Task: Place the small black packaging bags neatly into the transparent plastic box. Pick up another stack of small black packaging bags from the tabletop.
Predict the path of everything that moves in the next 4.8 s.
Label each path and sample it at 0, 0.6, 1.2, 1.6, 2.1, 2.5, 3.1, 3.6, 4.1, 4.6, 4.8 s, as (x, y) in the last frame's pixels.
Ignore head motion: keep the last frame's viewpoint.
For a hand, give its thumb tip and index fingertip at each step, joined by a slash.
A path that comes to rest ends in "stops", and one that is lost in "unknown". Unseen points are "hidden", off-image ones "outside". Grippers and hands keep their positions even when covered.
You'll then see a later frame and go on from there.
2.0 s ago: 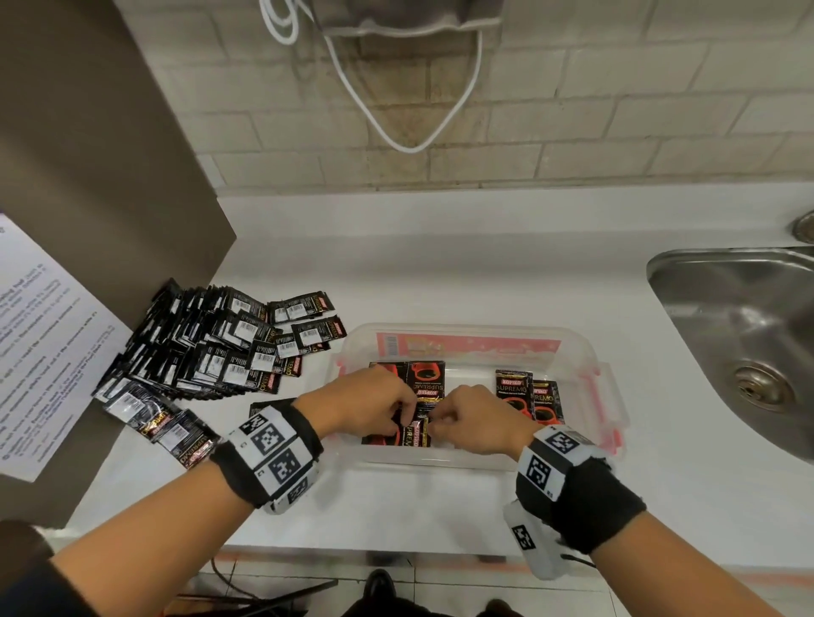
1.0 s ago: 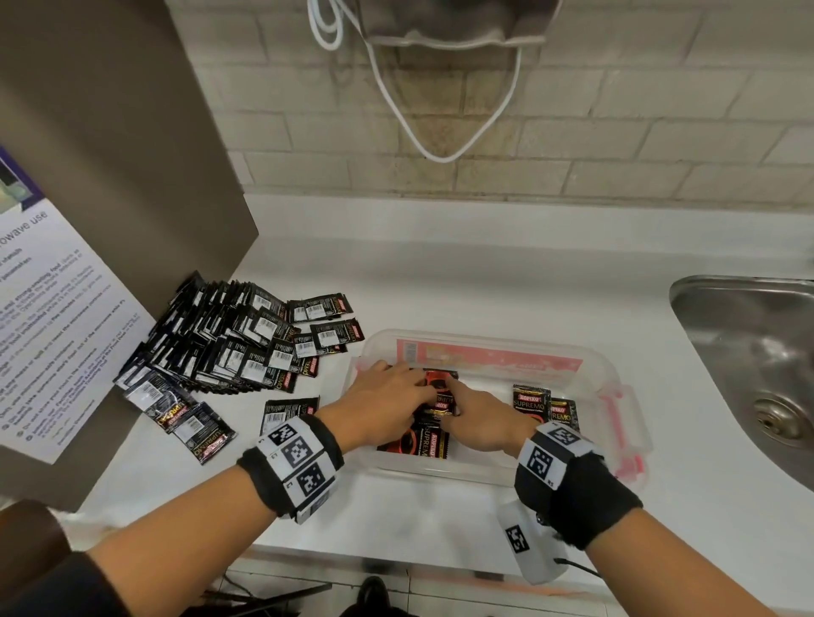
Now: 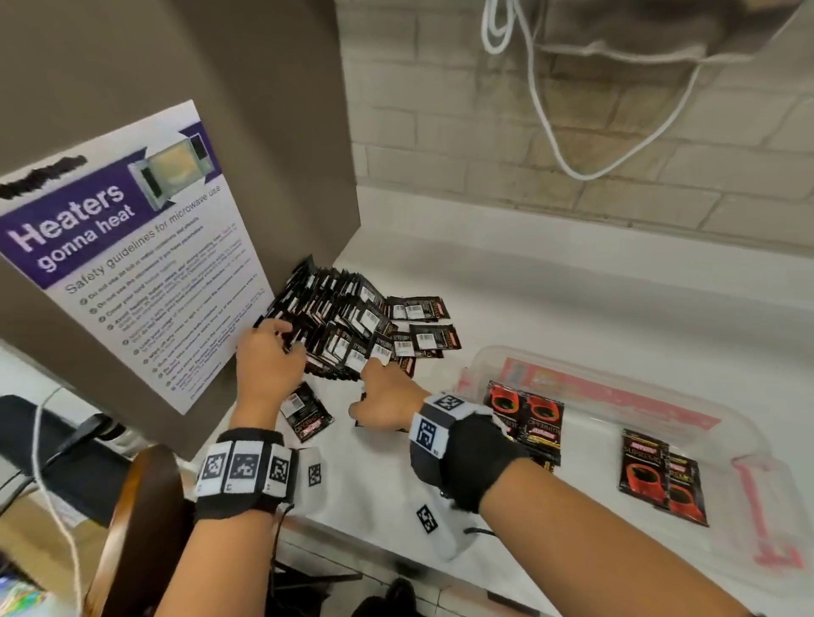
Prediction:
stack of black coffee sachets: (299, 406) (274, 381) (270, 380) (254, 366) (280, 318) (367, 303) (540, 305) (643, 346) (694, 386) (681, 396) (686, 405)
left hand: (300, 343)/(288, 326) (279, 378)/(243, 379) (271, 370)/(258, 374) (268, 366)/(252, 358) (289, 321)/(298, 329) (349, 296)/(364, 292) (515, 264)/(520, 263) (622, 295)/(597, 302) (650, 360)/(656, 355) (646, 375)/(637, 360) (656, 412)/(660, 372)
right hand: (350, 409)/(371, 373) (339, 438)/(302, 425) (332, 448)/(308, 417) (308, 442)/(294, 398) (317, 365)/(323, 362) (388, 334)/(386, 311) (514, 311)/(514, 277) (607, 331)/(616, 314) (644, 376)/(633, 351) (640, 382)/(632, 358) (643, 390)/(638, 360)

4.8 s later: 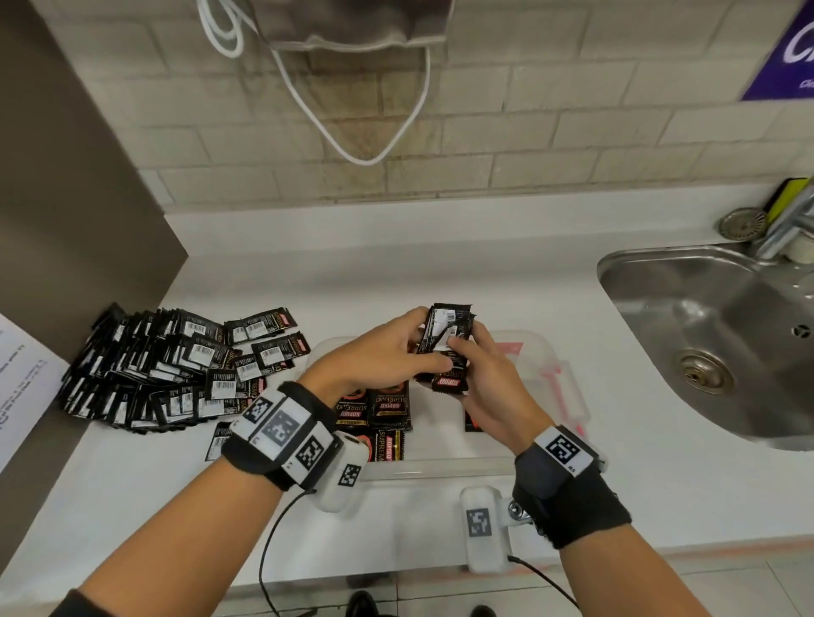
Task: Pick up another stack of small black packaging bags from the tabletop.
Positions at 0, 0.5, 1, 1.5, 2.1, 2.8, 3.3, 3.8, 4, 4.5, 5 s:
stack of black coffee sachets: (446, 345) (440, 320) (445, 353) (436, 374) (438, 377) (426, 382) (439, 389) (446, 408) (448, 418) (450, 433) (444, 442)
left hand: (451, 356)/(453, 320) (442, 339)/(444, 314) (458, 381)/(445, 337) (440, 380)/(439, 353) (431, 393)/(435, 362) (425, 391)/(428, 373) (434, 388)/(448, 384) (454, 423)/(444, 404) (450, 417)/(450, 397) (450, 445)/(446, 417) (435, 447)/(445, 421)
right hand: (445, 340)/(437, 315) (446, 332)/(438, 310) (453, 334)/(428, 336) (442, 342)/(426, 345) (438, 355)/(418, 355) (441, 381)/(428, 367) (444, 367)/(425, 371) (451, 414)/(448, 381) (454, 423)/(446, 399) (455, 439)/(459, 441) (452, 441)/(460, 424)

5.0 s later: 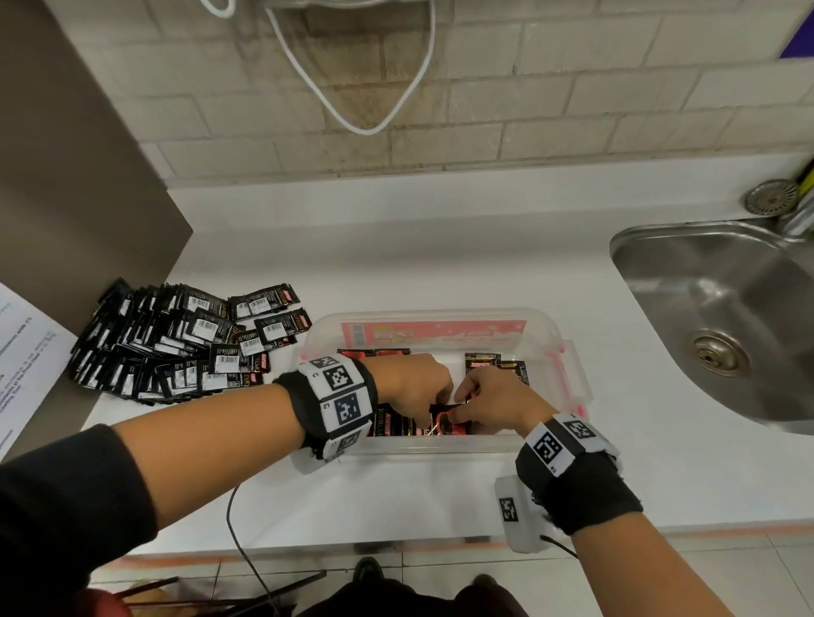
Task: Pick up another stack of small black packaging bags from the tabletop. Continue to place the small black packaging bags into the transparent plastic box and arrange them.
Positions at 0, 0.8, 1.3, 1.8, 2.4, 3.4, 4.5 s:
stack of black coffee sachets: (443, 419) (435, 419) (421, 419) (424, 419) (433, 421) stops
stack of black coffee sachets: hidden (201, 372) (201, 372) (201, 372) hidden (202, 370) (182, 366)
left hand: (433, 423)/(445, 398) (390, 422)/(396, 422) (366, 429)/(384, 434) (374, 436)/(394, 431) (335, 371)/(338, 372) (209, 372)/(172, 362) (184, 355)/(175, 359)
right hand: (450, 418)/(459, 401) (432, 416)/(441, 399) (416, 428)/(408, 409) (419, 430)/(431, 411) (370, 392)/(387, 384) (234, 409)/(240, 353) (199, 398)/(205, 334)

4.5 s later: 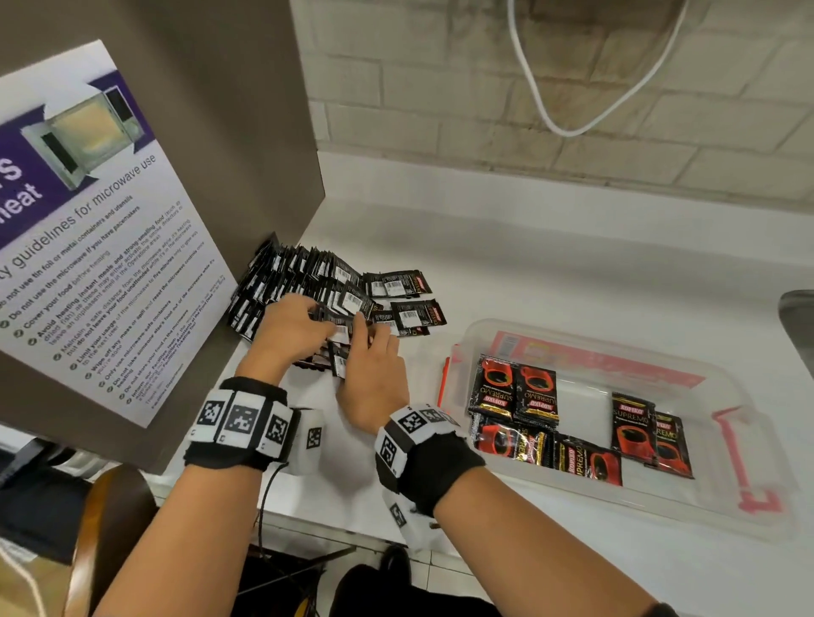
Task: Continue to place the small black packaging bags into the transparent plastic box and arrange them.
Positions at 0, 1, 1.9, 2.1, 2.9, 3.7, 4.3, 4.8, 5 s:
stack of black coffee sachets: (333, 337) (584, 287) (674, 319) (677, 322) (675, 374) (630, 419) (593, 433) (608, 417) (608, 417)
black sachet with red cup print: hidden hidden (766, 335) (762, 336) (736, 364) (709, 412) (707, 413) (698, 413) (679, 408)
left hand: (334, 325)/(329, 329) (573, 301)/(568, 253) (643, 347)/(674, 330) (658, 367)/(665, 328) (662, 408)/(653, 368) (612, 394)/(637, 403) (578, 404)/(621, 420) (610, 386)/(637, 404) (653, 393)/(710, 369)
right hand: (344, 372)/(360, 309) (593, 274)/(576, 260) (727, 323)/(714, 294) (715, 319)/(723, 313) (682, 354)/(698, 349) (662, 417)/(670, 408) (672, 409)/(672, 405) (657, 408)/(675, 402) (641, 420)/(662, 390)

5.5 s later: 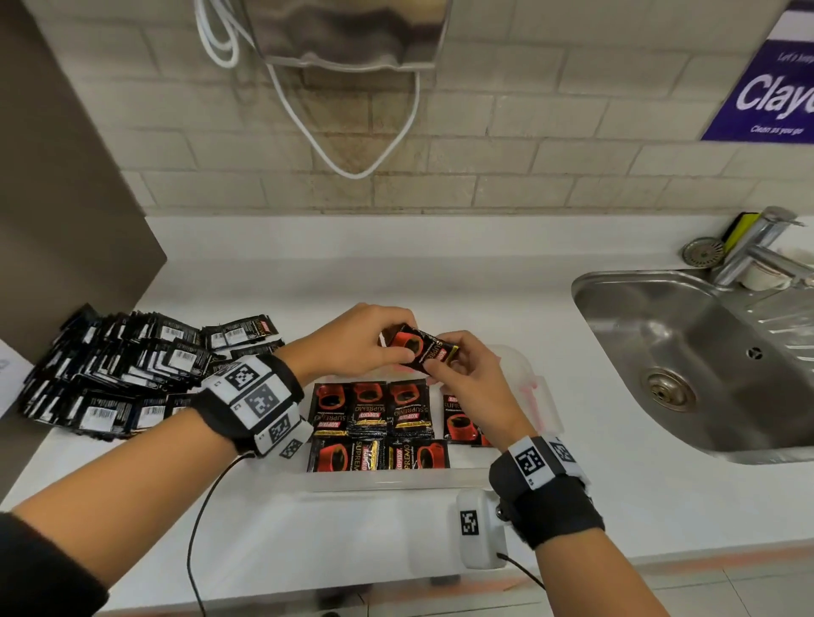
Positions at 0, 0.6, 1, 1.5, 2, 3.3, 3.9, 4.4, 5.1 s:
black sachet with red cup print: (424, 347) (406, 350) (399, 343) (391, 342) (395, 351) (411, 371) (407, 396) (409, 398) (388, 381)
left hand: (415, 355)/(415, 347) (405, 371)/(405, 350) (404, 349)/(408, 336) (407, 341)/(404, 334) (393, 349)/(399, 336) (396, 353)/(400, 344) (389, 400)/(403, 384) (386, 405)/(408, 398) (357, 364)/(372, 358)
right hand: (428, 360)/(433, 347) (424, 347)/(426, 333) (416, 336)/(419, 317) (412, 333)/(405, 315) (423, 361)/(420, 335) (422, 388)/(429, 386) (415, 405)/(431, 400) (413, 418)/(425, 398) (404, 390)/(414, 396)

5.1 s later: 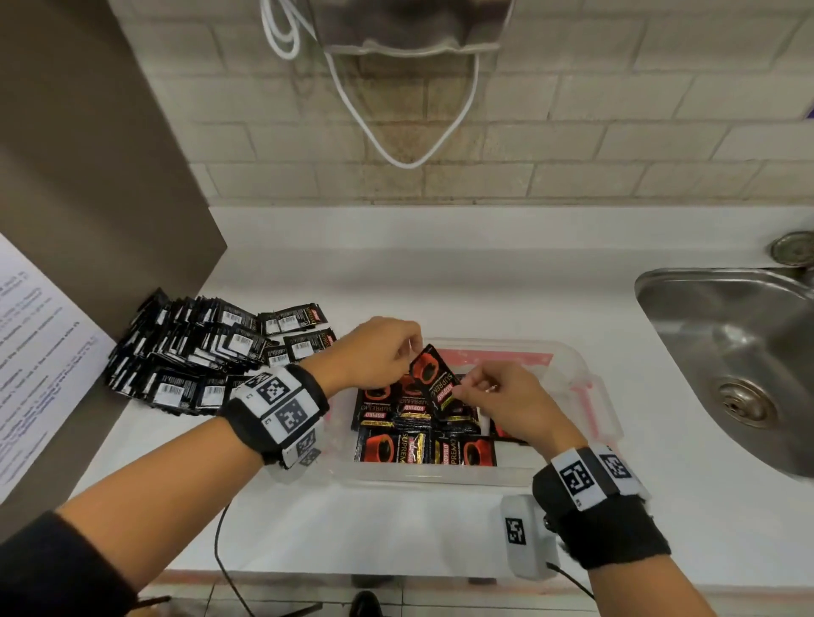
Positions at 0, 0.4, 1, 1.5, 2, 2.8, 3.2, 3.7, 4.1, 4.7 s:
black sachet with red cup print: (436, 377) (411, 410) (413, 399) stops
stack of black coffee sachets: (191, 392) (191, 392) (191, 392) (191, 392) (191, 392) (171, 393) (170, 394) (148, 383) (179, 309) (418, 324)
left hand: (406, 358)/(420, 352) (400, 411)/(406, 408) (410, 418)/(420, 400) (380, 410)/(389, 414) (244, 354)/(251, 347) (194, 389)/(162, 371) (208, 379)/(171, 368) (181, 385)/(167, 365) (206, 303)/(180, 279) (443, 363)/(440, 320)
right hand: (452, 387)/(463, 394) (413, 418)/(417, 416) (443, 409)/(457, 382) (411, 407)/(414, 378) (307, 386)/(304, 369) (216, 427)/(233, 386) (206, 421)/(205, 383) (192, 388)/(204, 365) (228, 332)/(270, 324) (424, 281)/(401, 289)

